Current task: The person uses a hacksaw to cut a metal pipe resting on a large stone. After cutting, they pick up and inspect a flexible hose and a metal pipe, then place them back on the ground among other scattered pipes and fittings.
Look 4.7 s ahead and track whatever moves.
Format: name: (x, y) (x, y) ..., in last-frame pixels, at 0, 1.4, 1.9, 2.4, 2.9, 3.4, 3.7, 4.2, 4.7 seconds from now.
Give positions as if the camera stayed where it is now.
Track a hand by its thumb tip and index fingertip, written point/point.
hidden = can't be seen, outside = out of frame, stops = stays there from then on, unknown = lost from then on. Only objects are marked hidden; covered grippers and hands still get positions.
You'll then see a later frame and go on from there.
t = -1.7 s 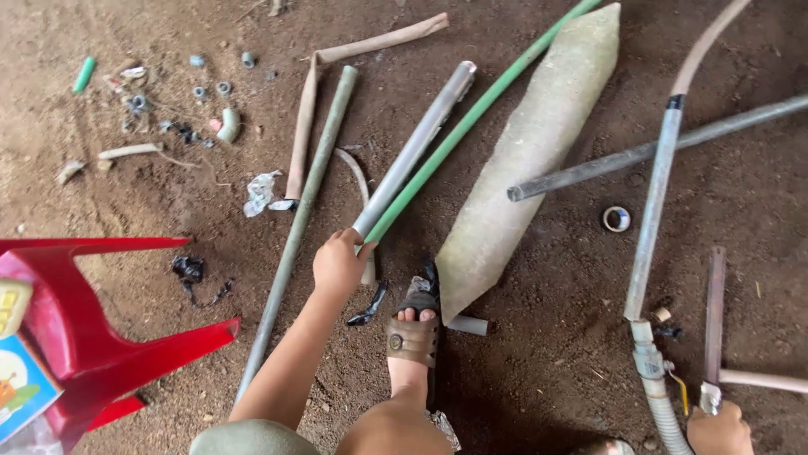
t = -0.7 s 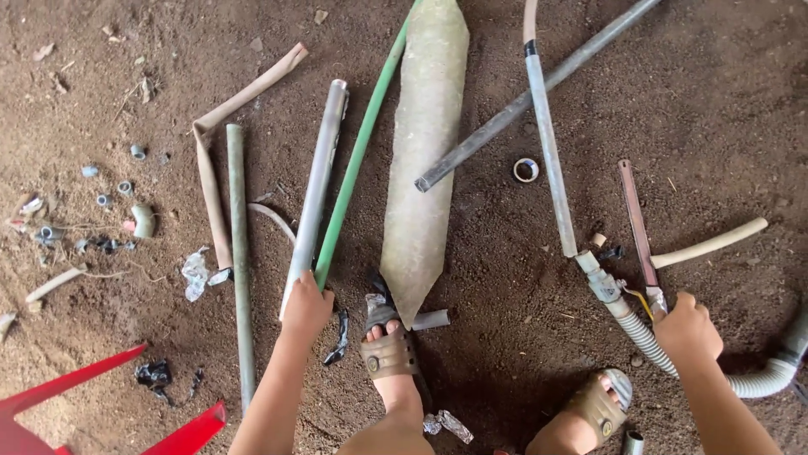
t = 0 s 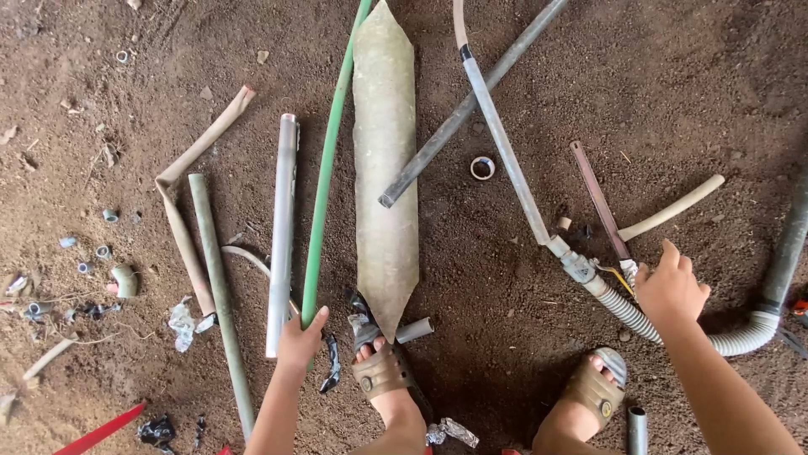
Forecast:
short beige hose piece: (673, 211) (673, 211) (678, 204) (676, 207) (635, 218) (625, 260) (606, 264) (588, 286) (604, 299)
long green hose: (332, 133) hidden hidden (372, 114) (474, 120) stops
right hand: (642, 265)/(671, 241) (632, 262)/(644, 243) (612, 248)/(604, 233) (634, 223)/(628, 221) (724, 218)/(724, 220) (708, 257)/(703, 230) (676, 274)/(659, 253) (643, 297)/(641, 267) (648, 295)/(612, 276)

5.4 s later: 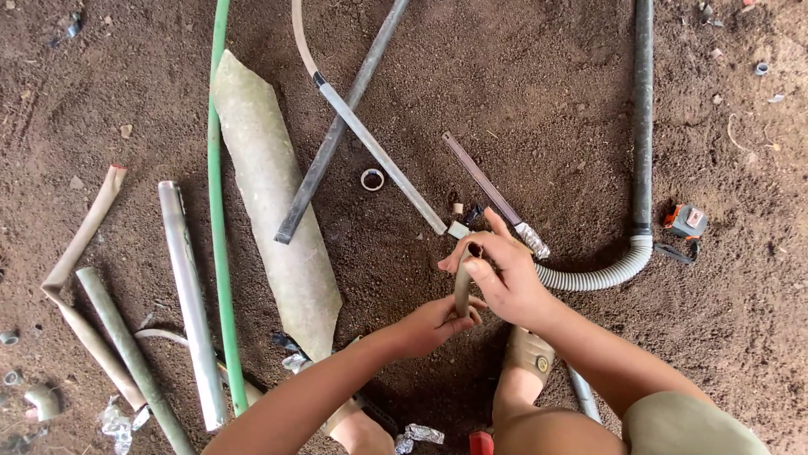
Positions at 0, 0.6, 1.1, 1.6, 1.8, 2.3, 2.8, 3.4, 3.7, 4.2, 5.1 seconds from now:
short beige hose piece: (462, 281) (458, 273) (470, 264) (440, 257) (438, 254) (437, 246) (447, 249) (441, 290) (396, 247) (400, 266) (400, 289)
left hand: (473, 321)/(482, 315) (458, 307)/(451, 269) (458, 314)/(429, 234) (451, 275)/(447, 220) (448, 271)/(446, 220) (444, 263)/(448, 218) (441, 259)/(428, 194) (425, 249)/(432, 226) (364, 219)/(372, 205) (363, 220)/(386, 225) (376, 229)/(394, 246)
right hand: (469, 258)/(451, 266) (456, 267)/(435, 247) (445, 285)/(444, 257) (425, 274)/(423, 252) (422, 272)/(416, 252) (424, 258)/(418, 242) (431, 269)/(446, 203) (425, 272)/(455, 177) (419, 275)/(413, 230) (413, 299)/(414, 293) (402, 314)/(402, 323)

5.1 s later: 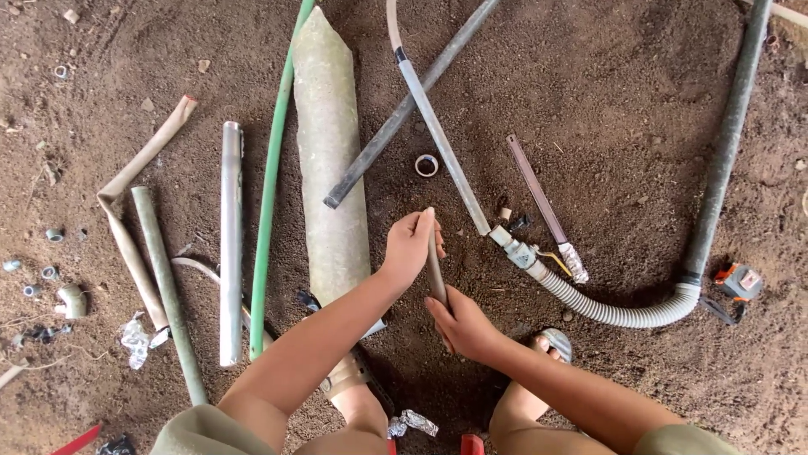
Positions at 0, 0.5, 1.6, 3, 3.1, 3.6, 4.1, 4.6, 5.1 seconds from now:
short beige hose piece: (436, 276) (471, 273) (518, 258) (501, 252) (503, 249) (498, 251) (492, 250) (488, 251) (485, 254)
light gray pipe with beige hose taped on: (432, 121) (432, 121) (445, 108) (421, 81) (421, 82) (421, 86) (422, 86) (416, 85) (411, 84)
left hand: (427, 211)/(440, 232) (451, 219)/(465, 235) (490, 205)/(480, 210) (482, 213)/(473, 208) (486, 210)/(475, 203) (481, 221)/(479, 201) (477, 217)/(480, 203) (471, 210)/(473, 212) (471, 215)/(469, 197)
right hand: (431, 300)/(428, 309) (471, 305)/(470, 309) (533, 284)/(541, 274) (516, 279)/(519, 294) (514, 279)/(519, 291) (513, 280)/(519, 291) (506, 275)/(511, 288) (499, 271)/(510, 293) (500, 274)/(499, 287)

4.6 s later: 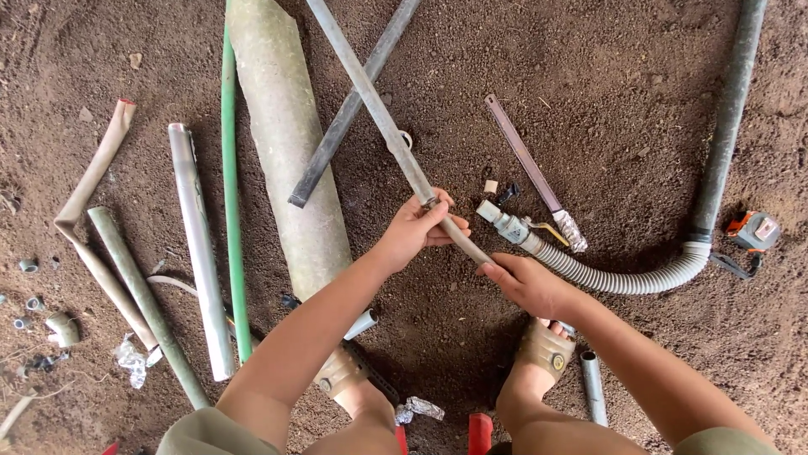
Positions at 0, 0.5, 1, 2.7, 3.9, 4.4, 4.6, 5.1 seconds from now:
short beige hose piece: (467, 245) (466, 247) (462, 246) (564, 207) hidden hidden hidden (535, 179)
light gray pipe with beige hose taped on: (353, 70) (349, 67) (342, 69) (343, 77) (341, 90) stops
long gray-green pipe: (153, 316) (153, 316) (153, 316) (153, 316) (153, 316) (167, 382) (144, 383) (236, 237)
left hand: (444, 202)/(448, 202) (444, 208)/(442, 184) (434, 203)/(426, 178) (403, 194)/(426, 205) (168, 336)/(189, 329) (203, 370)/(193, 378) (182, 363)/(178, 375) (268, 270)/(245, 254)
right hand: (481, 268)/(495, 288) (483, 269)/(485, 280) (478, 266)/(486, 272) (551, 235)/(566, 235) unknown

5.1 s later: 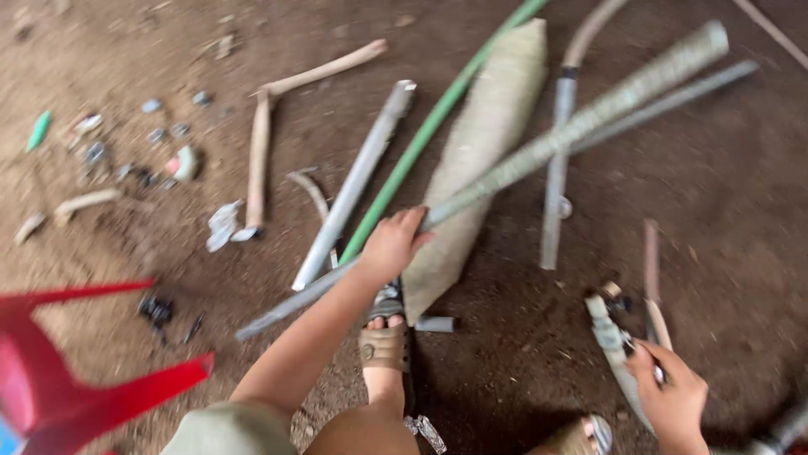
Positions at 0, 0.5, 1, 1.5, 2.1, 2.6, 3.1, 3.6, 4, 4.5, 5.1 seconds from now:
short beige hose piece: (659, 329) (667, 374) stops
light gray pipe with beige hose taped on: (559, 142) (559, 142) (559, 142) (567, 155) (603, 149) (613, 146) (597, 145) (601, 144) (600, 150) (598, 149) (601, 140)
long gray-green pipe: (461, 202) (514, 298) (647, 417) outside outside outside (639, 451) (620, 441) (625, 450) (628, 437) (632, 419)
left hand: (432, 237)/(422, 213) (547, 326)/(562, 321) (533, 219)/(528, 195) (580, 255)/(560, 271) (630, 248)/(617, 265) (653, 253)/(642, 274) (624, 261)/(619, 274) (623, 270)/(614, 279) (619, 270)/(616, 286) (622, 272)/(616, 280) (597, 259)/(594, 264)
right hand: (638, 352)/(638, 347) (545, 359)/(566, 318) (645, 454)/outside outside outside outside outside outside outside outside outside

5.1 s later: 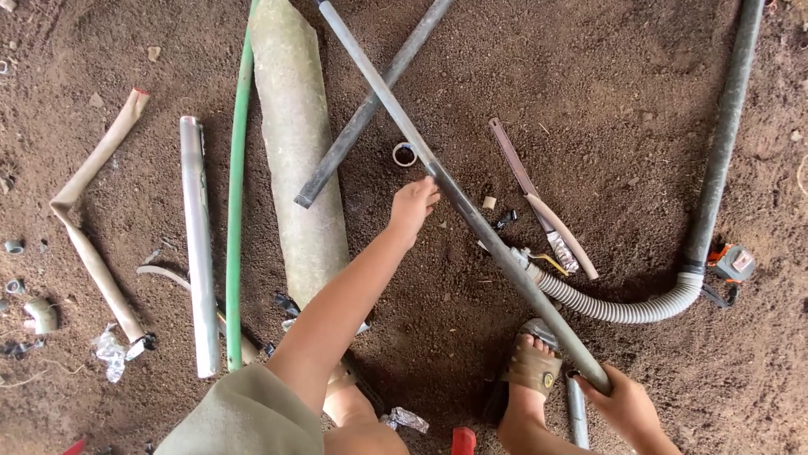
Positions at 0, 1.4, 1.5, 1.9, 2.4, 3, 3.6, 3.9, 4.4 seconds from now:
light gray pipe with beige hose taped on: (366, 68) outside outside outside (359, 3) (385, 7) (417, 29) stops
long gray-green pipe: (537, 301) (590, 201) (589, 209) (586, 213) (595, 244) (617, 192) (635, 201) stops
left hand: (431, 181)/(436, 185) (328, 227)/(341, 231) (331, 229)/(344, 234) (340, 232)/(350, 239) (342, 235)/(352, 242) (335, 237)/(347, 244) (359, 246)/(354, 276) (362, 260)/(363, 264) (349, 250)/(342, 255)
right hand: (578, 384)/(587, 389) (588, 217)/(605, 221) (583, 221)/(601, 226) (587, 229)/(604, 229) (593, 259)/(616, 264) (637, 222)/(669, 221) (566, 246)/(575, 250) (574, 256)/(577, 249) (558, 263)/(565, 254)

